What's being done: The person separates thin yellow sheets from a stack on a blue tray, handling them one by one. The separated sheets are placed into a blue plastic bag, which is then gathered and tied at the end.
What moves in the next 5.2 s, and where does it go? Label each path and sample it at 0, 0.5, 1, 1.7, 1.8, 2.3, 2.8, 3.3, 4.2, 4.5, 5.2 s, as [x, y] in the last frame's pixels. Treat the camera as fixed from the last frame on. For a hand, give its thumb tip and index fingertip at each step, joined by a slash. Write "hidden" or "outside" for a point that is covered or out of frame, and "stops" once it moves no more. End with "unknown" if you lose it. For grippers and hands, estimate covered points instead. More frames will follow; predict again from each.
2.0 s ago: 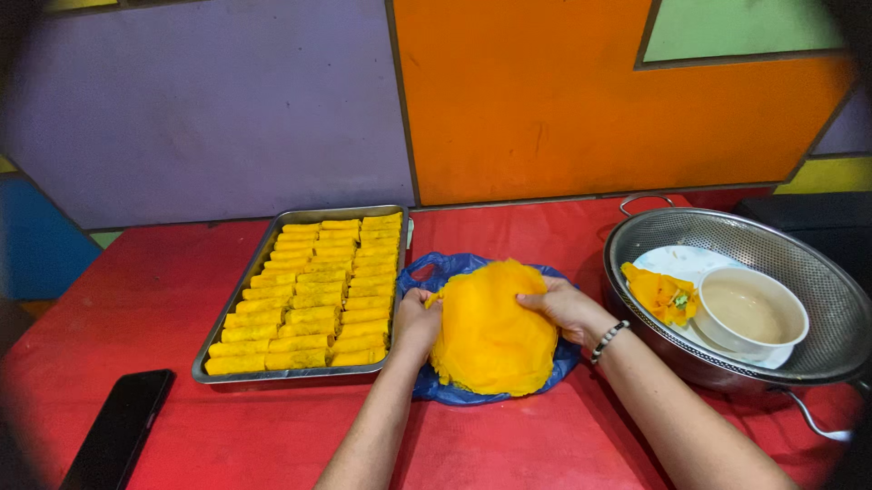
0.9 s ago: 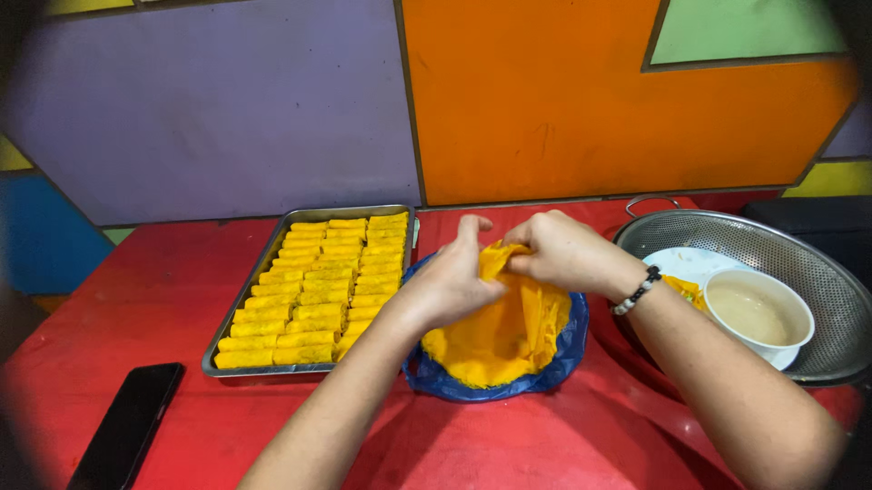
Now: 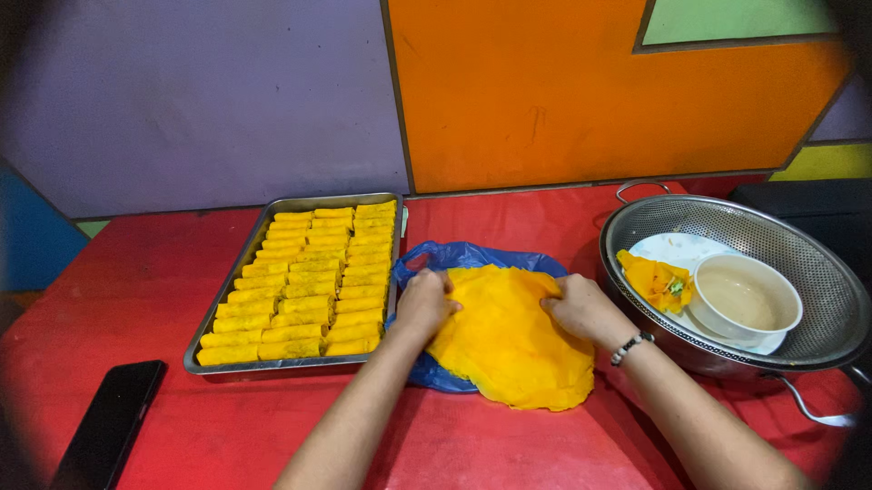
bunch of thin yellow wrappers: [518, 338] [572, 290] [535, 247] [475, 312] [477, 315] [480, 297] [487, 249] [507, 227] [519, 260] [490, 256] [492, 285]
thin yellow wrapper sheet: hidden hidden hidden hidden hidden hidden [482, 328] [482, 328] [439, 262] [471, 278] [455, 296]
left hand: [457, 309]/[448, 289] [464, 304]/[464, 297] [460, 367]/[468, 354] [459, 371]/[465, 362] [456, 372]/[461, 361] [465, 290]/[463, 260] [467, 238]/[461, 226] [455, 296]/[432, 287] [441, 238]/[442, 216] [516, 265]/[498, 236] [434, 268]/[440, 247]
right hand: [542, 301]/[548, 294] [565, 235]/[566, 245] [537, 192]/[540, 200] [509, 319]/[509, 289] [512, 324]/[520, 284] [483, 315]/[477, 278] [490, 238]/[474, 223] [508, 191]/[500, 189] [509, 204]/[500, 215] [509, 225]/[493, 240] [443, 235]/[466, 236]

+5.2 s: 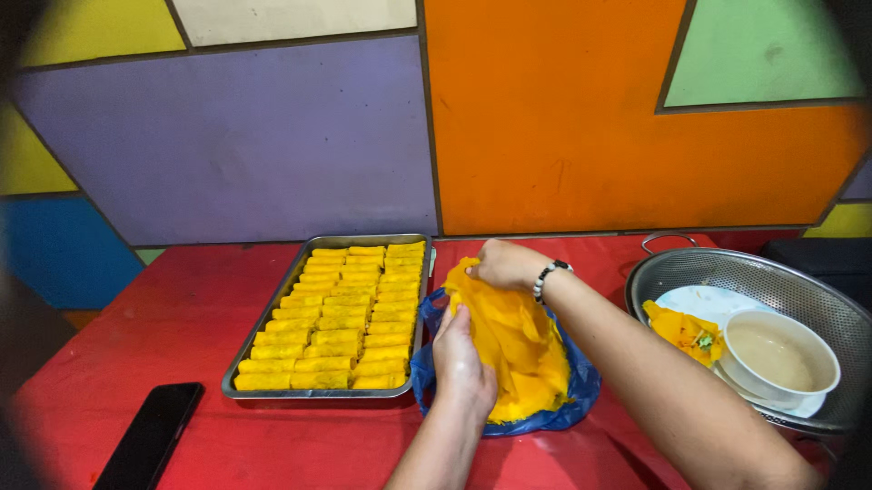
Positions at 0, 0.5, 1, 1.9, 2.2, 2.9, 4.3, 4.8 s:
bunch of thin yellow wrappers: [515, 324] [490, 312] [542, 332] [506, 346] [504, 331] [579, 301] [577, 307] [528, 330]
thin yellow wrapper sheet: hidden hidden hidden hidden hidden [503, 362] [461, 321] [491, 334]
left hand: [460, 304]/[466, 284] [544, 306]/[507, 283] [506, 304]/[486, 264] [492, 372]/[503, 356] [461, 320]/[457, 306] [444, 326]/[446, 328] [447, 259]/[444, 276] [506, 281]/[496, 294]
right hand: [468, 272]/[490, 274] [500, 264]/[501, 293] [532, 286]/[518, 293] [514, 386]/[500, 333] [520, 327]/[512, 319] [592, 262]/[579, 263] [581, 267]/[569, 267] [530, 277]/[514, 293]

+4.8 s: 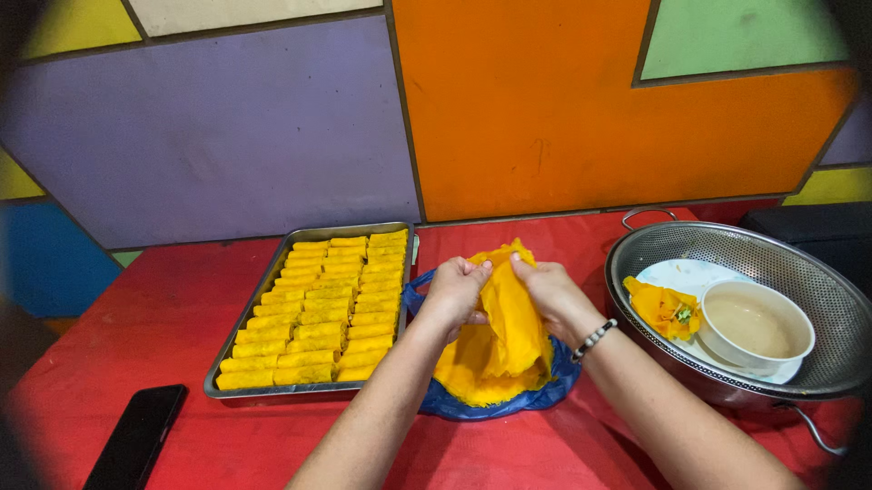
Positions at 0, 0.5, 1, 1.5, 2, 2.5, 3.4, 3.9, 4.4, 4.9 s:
bunch of thin yellow wrappers: [514, 310] [513, 312] [520, 311] [517, 303] [549, 294] [511, 313] [556, 277] [570, 287] [553, 303] [539, 318]
thin yellow wrapper sheet: [477, 316] [479, 326] [482, 323] [456, 309] [378, 300] [477, 313] hidden hidden hidden hidden
left hand: [490, 262]/[481, 276] [497, 274]/[511, 270] [484, 300]/[477, 307] [441, 294]/[443, 278] [353, 258]/[343, 254] [493, 279]/[473, 282] [449, 306]/[450, 301] [463, 317]/[452, 305] [451, 301]/[451, 292] [455, 285]/[451, 283]
right hand: [514, 256]/[499, 274] [506, 265]/[491, 277] [523, 282]/[506, 282] [546, 274]/[526, 273] [571, 258]/[552, 258] [513, 277]/[497, 275] [564, 249]/[552, 242] [574, 258]/[563, 251] [552, 277]/[541, 269] [544, 289]/[532, 280]

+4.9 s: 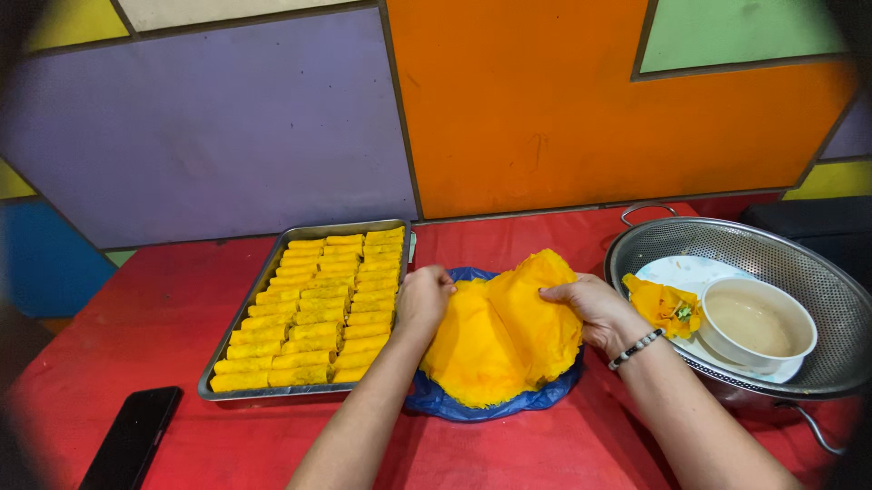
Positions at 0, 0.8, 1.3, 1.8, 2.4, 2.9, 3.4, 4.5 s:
bunch of thin yellow wrappers: [537, 318] [558, 304] [578, 282] [572, 286] [574, 289] [568, 292] [570, 269] [517, 296]
left hand: [452, 286]/[448, 284] [439, 285]/[444, 275] [514, 380]/[509, 361] [512, 373]/[496, 364] [469, 383]/[487, 364] [502, 379]/[499, 370] [479, 327]/[479, 324] [522, 237]/[532, 225]
right hand: [541, 289]/[529, 280] [564, 273]/[554, 264] [584, 254]/[574, 249] [578, 259]/[568, 252] [579, 263]/[567, 256] [571, 263]/[560, 254] [575, 242]/[563, 233] [518, 244]/[498, 246]

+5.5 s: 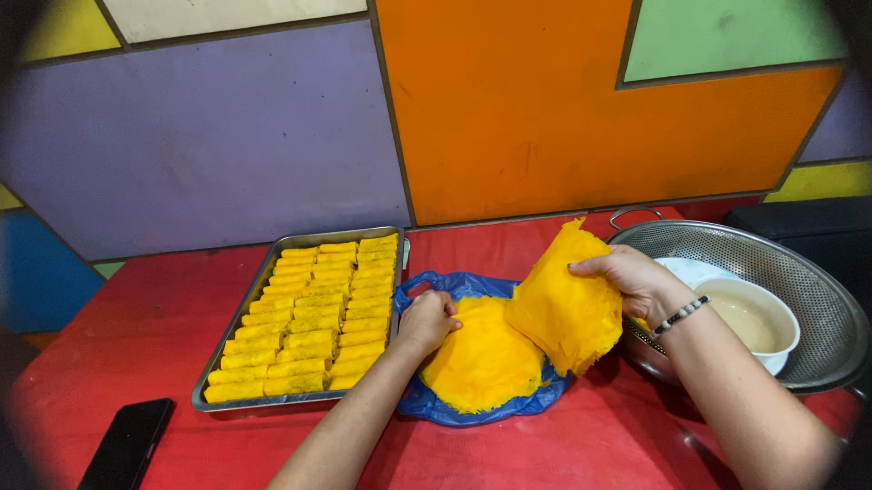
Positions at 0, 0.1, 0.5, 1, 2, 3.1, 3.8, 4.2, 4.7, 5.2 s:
bunch of thin yellow wrappers: [568, 299] [567, 300] [562, 309] [565, 315] [528, 332] [584, 301] [555, 325] [556, 323] [538, 328] [531, 331]
thin yellow wrapper sheet: hidden hidden hidden hidden hidden [485, 346] [474, 348] [465, 344] [468, 350] [484, 325]
left hand: [456, 324]/[449, 314] [457, 324]/[448, 317] [448, 303]/[442, 303] [446, 284]/[446, 281] [528, 279]/[514, 250] [451, 304]/[446, 302] [453, 292]/[450, 292] [453, 320]/[442, 316] [489, 304]/[476, 304] [506, 269]/[489, 254]
right hand: [573, 265]/[562, 264] [570, 268]/[560, 264] [568, 278]/[556, 273] [570, 287]/[557, 279] [532, 278]/[514, 290] [600, 267]/[582, 264] [562, 290]/[545, 288] [570, 284]/[552, 283] [554, 268]/[533, 281] [542, 272]/[518, 285]

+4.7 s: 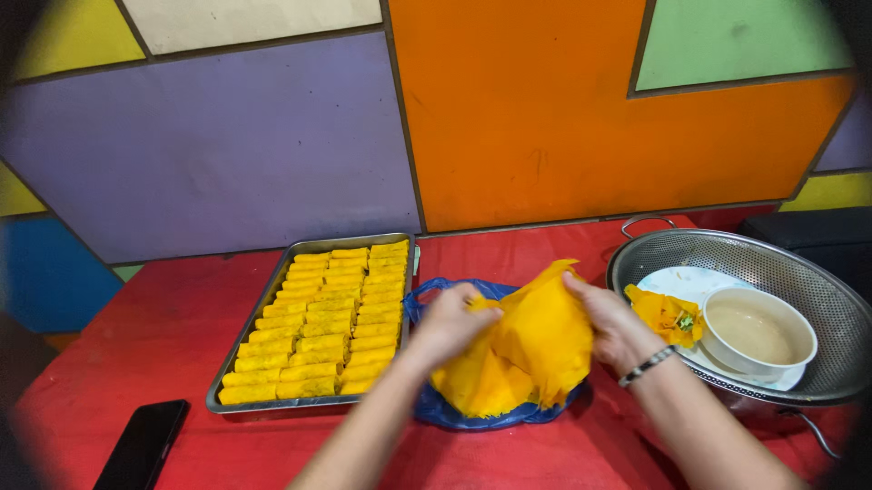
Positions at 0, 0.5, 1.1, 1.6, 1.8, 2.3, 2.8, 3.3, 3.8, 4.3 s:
bunch of thin yellow wrappers: [548, 335] [540, 338] [538, 336] [526, 346] [525, 352] [517, 335] [541, 325] [556, 330] stops
thin yellow wrapper sheet: [477, 357] [493, 331] [467, 300] [491, 339] hidden hidden hidden hidden hidden hidden
left hand: [498, 310]/[485, 310] [516, 275]/[498, 260] [462, 264]/[449, 259] [523, 295]/[508, 290] [547, 306]/[530, 314] [580, 361]/[544, 311] [510, 340]/[512, 338] [450, 326]/[448, 321] [453, 313]/[449, 309] [468, 304]/[463, 302]
right hand: [564, 275]/[542, 288] [552, 279]/[528, 292] [553, 274]/[531, 287] [525, 277]/[504, 294] [525, 270]/[498, 293] [518, 293]/[505, 304] [547, 280]/[530, 285] [568, 292]/[551, 293] stops

